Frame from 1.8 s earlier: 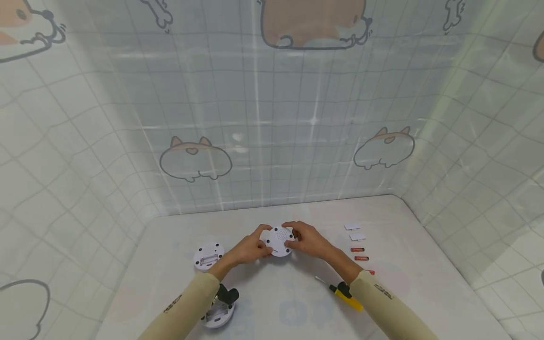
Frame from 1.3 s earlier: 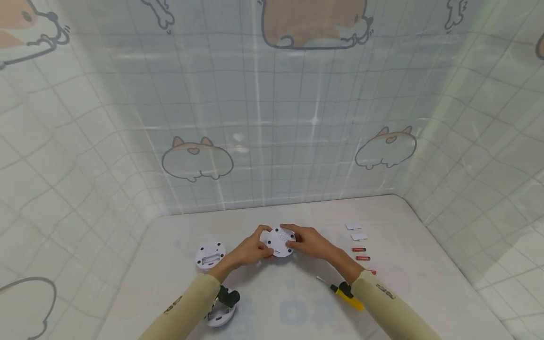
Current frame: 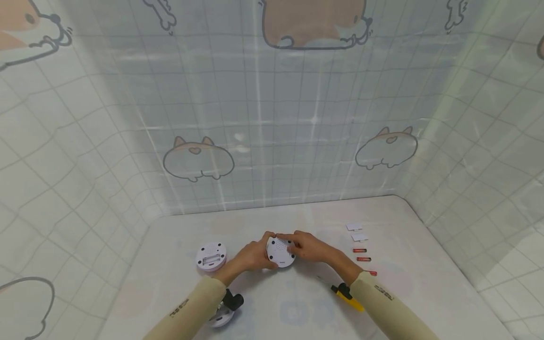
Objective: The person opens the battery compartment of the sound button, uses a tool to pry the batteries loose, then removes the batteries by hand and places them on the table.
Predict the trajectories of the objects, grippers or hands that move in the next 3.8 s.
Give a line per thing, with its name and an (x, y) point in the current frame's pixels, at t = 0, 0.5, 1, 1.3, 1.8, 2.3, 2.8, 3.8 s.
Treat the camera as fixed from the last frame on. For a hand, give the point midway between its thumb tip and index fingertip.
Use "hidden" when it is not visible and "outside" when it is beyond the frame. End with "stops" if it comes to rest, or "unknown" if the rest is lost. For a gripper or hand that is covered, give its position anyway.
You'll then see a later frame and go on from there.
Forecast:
right hand: (275, 244) (279, 246) (277, 256) (277, 257) stops

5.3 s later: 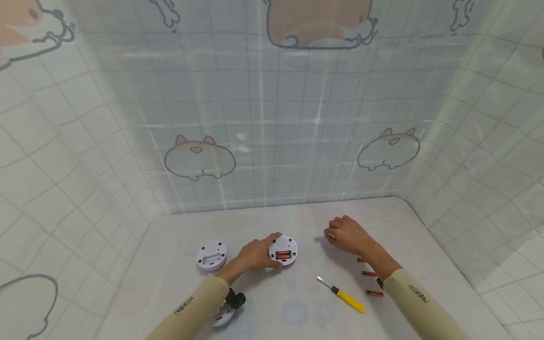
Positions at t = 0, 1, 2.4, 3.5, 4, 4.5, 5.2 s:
yellow-handled screwdriver: (343, 296) (343, 296) (343, 296) (340, 307) (336, 302) (322, 265) (310, 254)
right hand: (321, 237) (343, 228) (343, 230) (335, 310) (331, 309) (317, 272) (302, 260)

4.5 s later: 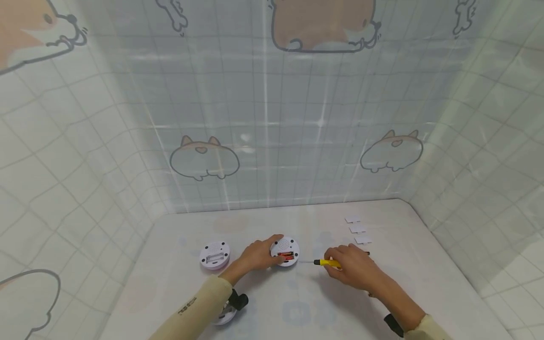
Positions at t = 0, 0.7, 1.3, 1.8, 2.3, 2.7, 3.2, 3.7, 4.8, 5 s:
yellow-handled screwdriver: (325, 263) (312, 252) (309, 250) (312, 249) (314, 249) (314, 249) (315, 248) (314, 250) stops
right hand: (320, 269) (305, 257) (301, 255) (305, 254) (306, 253) (307, 253) (307, 252) (306, 254) (300, 255) (302, 255)

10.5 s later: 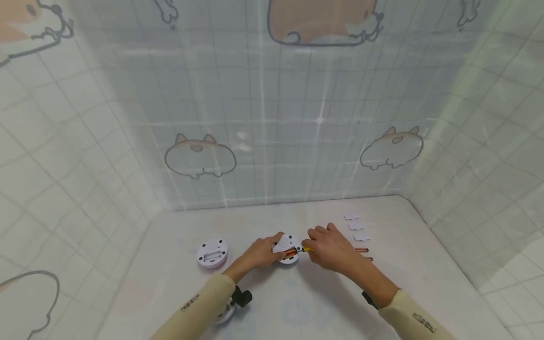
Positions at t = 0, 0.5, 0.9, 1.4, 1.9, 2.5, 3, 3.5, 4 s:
yellow-handled screwdriver: (307, 249) (310, 249) (313, 246) (315, 245) (315, 247) (325, 256) (330, 266) (333, 273) (333, 273)
right hand: (301, 253) (302, 254) (304, 253) (307, 249) (307, 251) (318, 262) (326, 271) (328, 279) (323, 272)

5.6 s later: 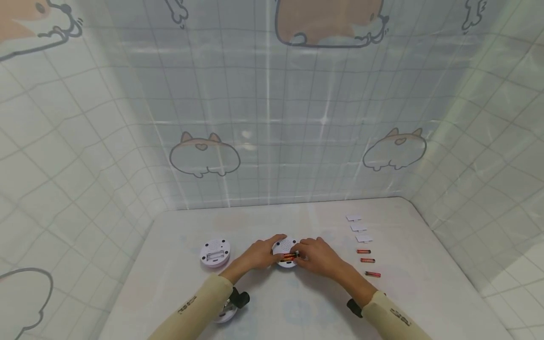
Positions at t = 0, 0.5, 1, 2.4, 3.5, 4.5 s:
red and black battery: (290, 255) (290, 255) (293, 254) (345, 262) (376, 286) (376, 288)
right hand: (286, 261) (288, 258) (292, 257) (345, 268) (376, 292) (367, 283)

